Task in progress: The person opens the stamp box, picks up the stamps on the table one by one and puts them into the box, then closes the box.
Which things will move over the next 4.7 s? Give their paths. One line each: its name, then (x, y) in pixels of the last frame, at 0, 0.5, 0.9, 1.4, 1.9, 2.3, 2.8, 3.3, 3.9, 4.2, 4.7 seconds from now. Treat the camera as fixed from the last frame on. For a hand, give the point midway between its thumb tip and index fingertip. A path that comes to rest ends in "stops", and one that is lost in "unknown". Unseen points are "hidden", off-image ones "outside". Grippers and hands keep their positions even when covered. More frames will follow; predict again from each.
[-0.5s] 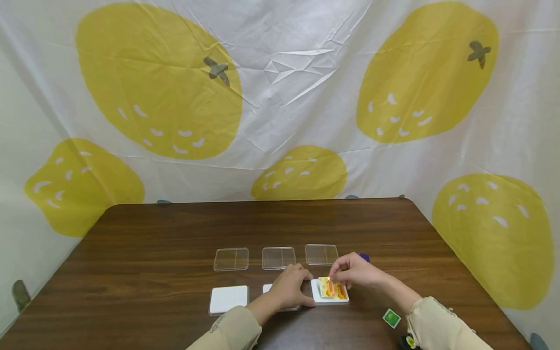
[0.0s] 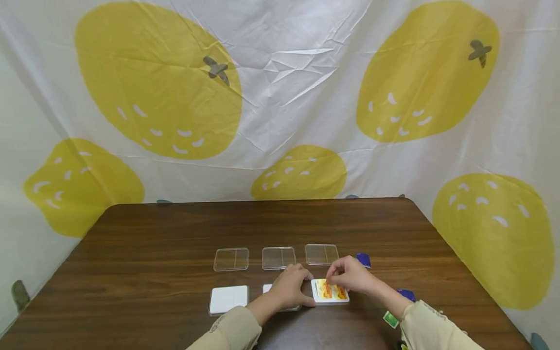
left hand: (315, 286) (315, 286) (315, 286) (315, 285) (291, 286) (274, 291) stops
right hand: (328, 276) (326, 275) (326, 275) (326, 272) (334, 270) (340, 273) (359, 277) (384, 298) (386, 307) stops

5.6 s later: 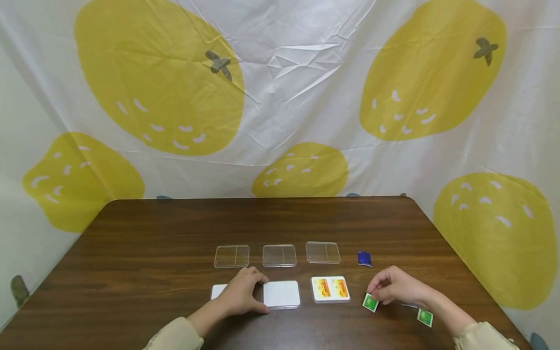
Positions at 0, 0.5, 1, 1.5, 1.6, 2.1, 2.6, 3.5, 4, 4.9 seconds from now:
green stamp with white border: (371, 302) (342, 290) (303, 290) (290, 291) stops
right hand: (368, 289) (341, 278) (304, 277) (291, 278) (291, 279) (291, 280) (290, 280) (342, 270) (387, 281) (423, 307)

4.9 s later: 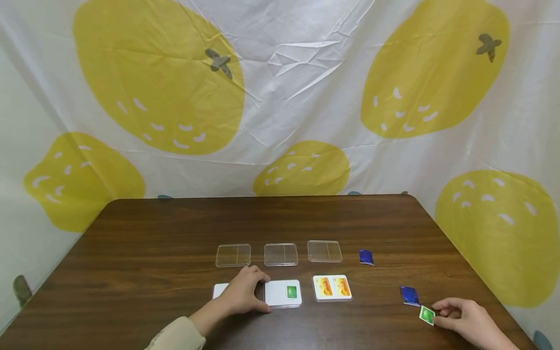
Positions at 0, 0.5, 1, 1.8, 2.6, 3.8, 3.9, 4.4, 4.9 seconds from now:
green stamp with white border: (427, 315) (428, 315) (428, 316) (428, 315) (418, 300) (316, 276) (311, 277) (285, 287) (276, 290)
right hand: (425, 306) (426, 310) (425, 310) (426, 309) (420, 291) (323, 265) (319, 265) (293, 276) (285, 279)

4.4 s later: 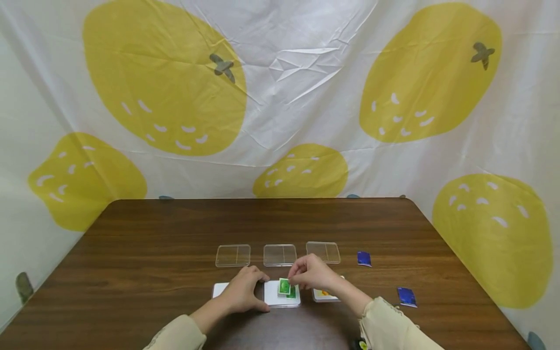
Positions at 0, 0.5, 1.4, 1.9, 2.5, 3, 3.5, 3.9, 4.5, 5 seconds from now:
green stamp with white border: (284, 287) (275, 290) stops
left hand: (273, 289) (273, 289) (273, 289) (272, 288) (226, 288) stops
right hand: (292, 275) (284, 279) (282, 278) (293, 272) (334, 266) (360, 247) (362, 250) (362, 251) (368, 249) (370, 250)

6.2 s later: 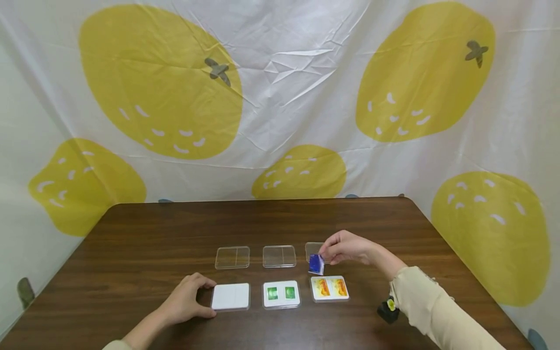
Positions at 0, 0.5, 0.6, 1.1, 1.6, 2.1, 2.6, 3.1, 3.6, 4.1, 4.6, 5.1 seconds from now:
dark blue stamp: (316, 264) (281, 275) (273, 277) (243, 289) (238, 293) stops
right hand: (322, 251) (289, 261) (282, 263) (254, 273) (250, 277) (249, 278) (250, 276) (278, 273) (323, 276) (370, 270) (398, 274) (402, 283)

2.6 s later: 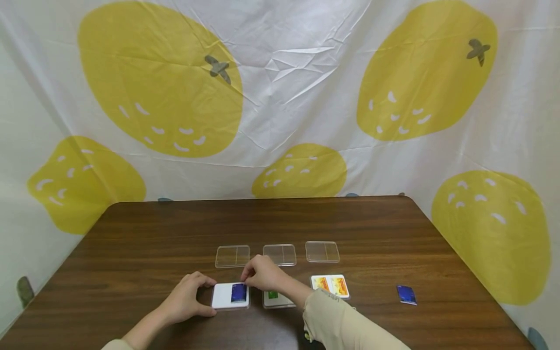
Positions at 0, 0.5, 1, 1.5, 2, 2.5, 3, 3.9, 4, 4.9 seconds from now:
right hand: (251, 275) (278, 272) (323, 275) (371, 269) (398, 273) (403, 282) (402, 286) (402, 288) (402, 288) (397, 283)

